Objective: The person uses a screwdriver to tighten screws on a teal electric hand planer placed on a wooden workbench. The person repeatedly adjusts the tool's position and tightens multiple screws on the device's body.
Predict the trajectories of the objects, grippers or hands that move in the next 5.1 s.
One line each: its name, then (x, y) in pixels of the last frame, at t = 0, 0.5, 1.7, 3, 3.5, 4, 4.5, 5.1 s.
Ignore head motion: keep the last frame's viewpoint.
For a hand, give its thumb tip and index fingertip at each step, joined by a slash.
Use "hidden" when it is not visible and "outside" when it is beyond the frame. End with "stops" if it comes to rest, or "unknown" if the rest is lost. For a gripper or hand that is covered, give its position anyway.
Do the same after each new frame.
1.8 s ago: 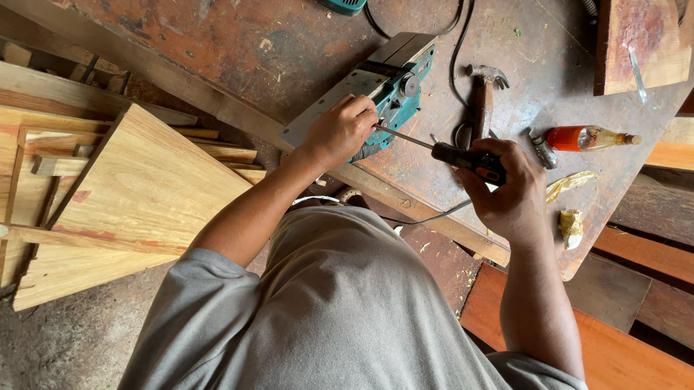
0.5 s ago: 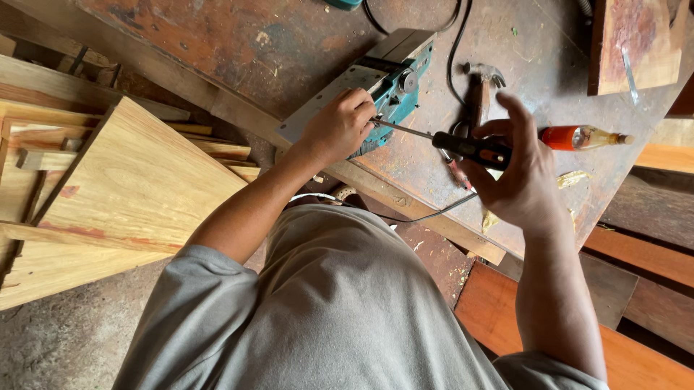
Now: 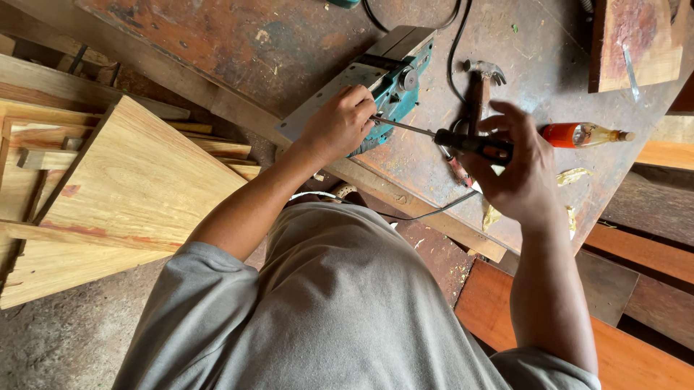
right hand: (470, 157)/(495, 117) (465, 157)/(503, 106) (454, 162)/(484, 125) (456, 152)/(495, 106) (462, 147)/(490, 107) (456, 163)/(471, 131) (461, 156)/(486, 125) (457, 163)/(461, 146)

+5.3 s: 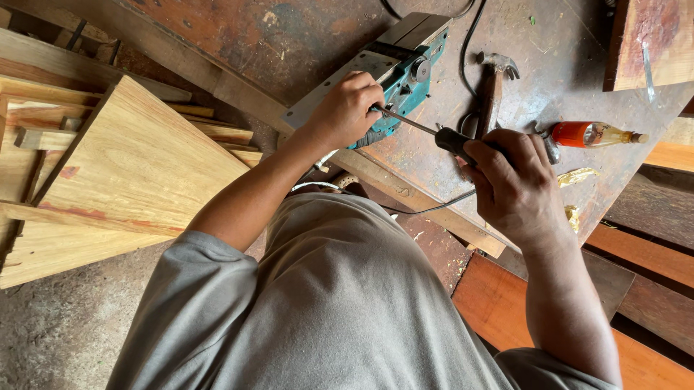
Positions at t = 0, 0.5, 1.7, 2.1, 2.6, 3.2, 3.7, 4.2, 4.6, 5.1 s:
teal electric hand planer: (387, 73) (384, 74) (383, 74) stops
right hand: (469, 159)/(470, 145) (480, 148)/(506, 116) (470, 168)/(471, 143) (469, 160)/(469, 138) (457, 150)/(455, 143) (470, 145)/(461, 127) (459, 161)/(458, 124) (451, 157)/(444, 135) (457, 158)/(449, 135) (468, 146)/(458, 127)

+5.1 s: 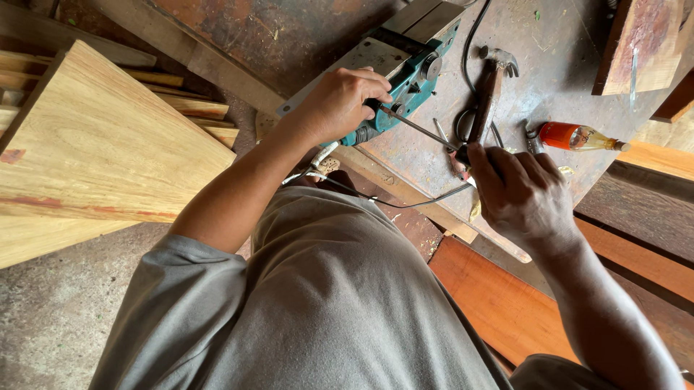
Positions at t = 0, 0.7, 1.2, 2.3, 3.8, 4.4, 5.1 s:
teal electric hand planer: (390, 65) (387, 69) (386, 67) (386, 66) (386, 75) (391, 84) (379, 78)
long black-handled screwdriver: (455, 151) (452, 148) (450, 152) (450, 152) (444, 160) (426, 121) (401, 78)
left hand: (374, 115)/(385, 100) (371, 112)/(380, 99) (369, 114)/(377, 98) (371, 120)/(378, 103) (365, 132)/(375, 108) (325, 148)/(347, 101) (331, 143)/(348, 90)
right hand: (483, 166)/(476, 145) (464, 168)/(463, 149) (469, 171)/(465, 158) (477, 173)/(467, 156) (471, 186)/(464, 161) (408, 146)/(415, 142) (396, 114)/(409, 111)

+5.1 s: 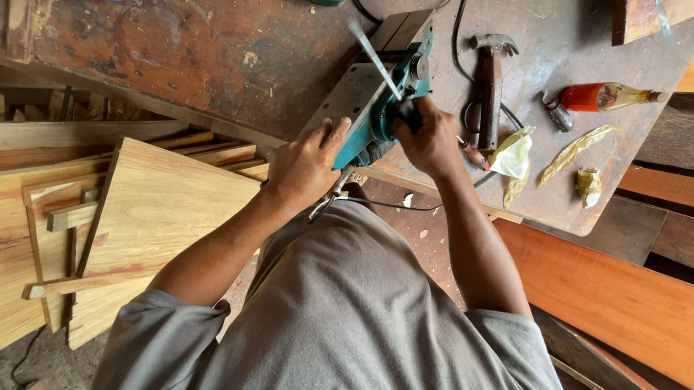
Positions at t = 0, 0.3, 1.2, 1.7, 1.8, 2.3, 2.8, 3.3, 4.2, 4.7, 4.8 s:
teal electric hand planer: (371, 95) (370, 91) (397, 97) (411, 94) (409, 92) (394, 88) (397, 86) (404, 87) (379, 89) stops
long black-handled screwdriver: (393, 87) (406, 75) (513, 108) (539, 106) (547, 107) (423, 92) (375, 104) (519, 134) (528, 113) stops
left hand: (344, 167)/(344, 118) (336, 167)/(343, 116) (338, 156)/(342, 105) (396, 138)/(408, 96) (396, 138)/(410, 101) (390, 139)/(406, 96) (384, 137)/(403, 98) (401, 128)/(413, 98) (417, 97)/(414, 91) stops
right hand: (398, 122)/(410, 115) (399, 116)/(408, 120) (509, 124)/(516, 128) (526, 133)/(524, 134) (517, 138)/(514, 133) (414, 127)/(416, 121) (399, 128)/(405, 116) (537, 160)/(546, 141) (540, 135)/(550, 122) (537, 132)/(542, 122) (539, 128)/(539, 120)

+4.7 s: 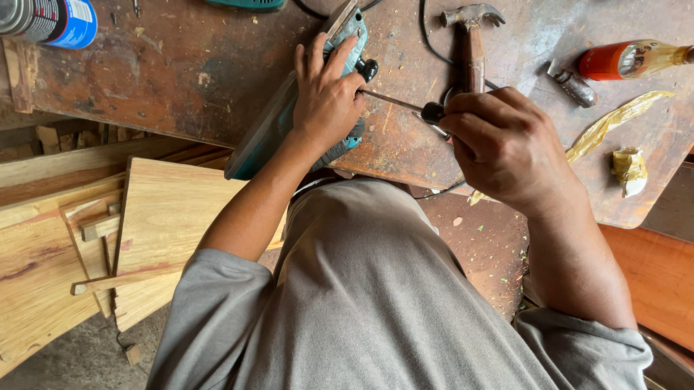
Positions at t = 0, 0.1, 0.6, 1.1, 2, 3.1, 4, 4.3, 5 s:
teal electric hand planer: (316, 95) (315, 95) (315, 95) (315, 92) (322, 90) (335, 91) stops
long black-handled screwdriver: (426, 110) (424, 109) (420, 103) (419, 101) (412, 85) (419, 77) (434, 72) stops
left hand: (360, 96)/(356, 89) (361, 96)/(356, 90) (359, 94)/(355, 89) (358, 94)/(353, 91) (372, 104)/(379, 84) (388, 104)/(395, 83) (393, 91)/(395, 77) (383, 78)/(394, 75) (381, 82)/(403, 59)
right hand: (447, 133)/(445, 121) (445, 129)/(440, 121) (445, 123)/(438, 114) (443, 117)/(433, 109) (402, 93)/(403, 32) (408, 95)/(448, 66) (412, 87)/(445, 41) (417, 85)/(444, 54) (417, 92)/(452, 52)

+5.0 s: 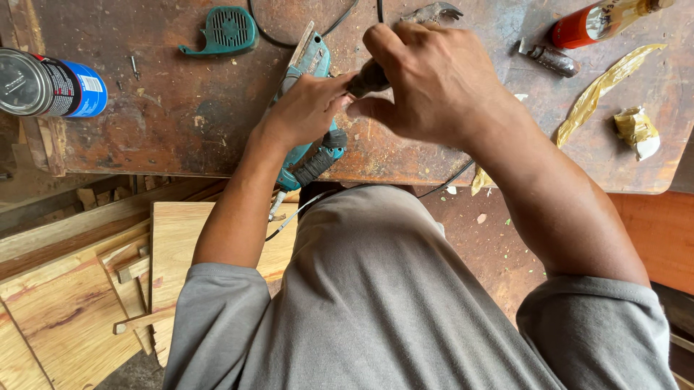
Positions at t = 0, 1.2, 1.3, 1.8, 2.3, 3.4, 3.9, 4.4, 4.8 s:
left hand: (347, 97)/(363, 72) (353, 93)/(364, 81) (349, 95)/(365, 74) (349, 88)/(355, 82) (355, 91)/(355, 91) (354, 93)/(359, 87) (353, 95)/(360, 88) (351, 99)/(359, 87) (352, 99)/(354, 91)
right hand: (357, 99)/(380, 58) (355, 100)/(390, 69) (357, 98)/(388, 72) (357, 91)/(378, 48) (360, 87)/(366, 20) (368, 94)/(362, 43) (369, 96)/(363, 55) (361, 90)/(371, 34) (367, 88)/(390, 59)

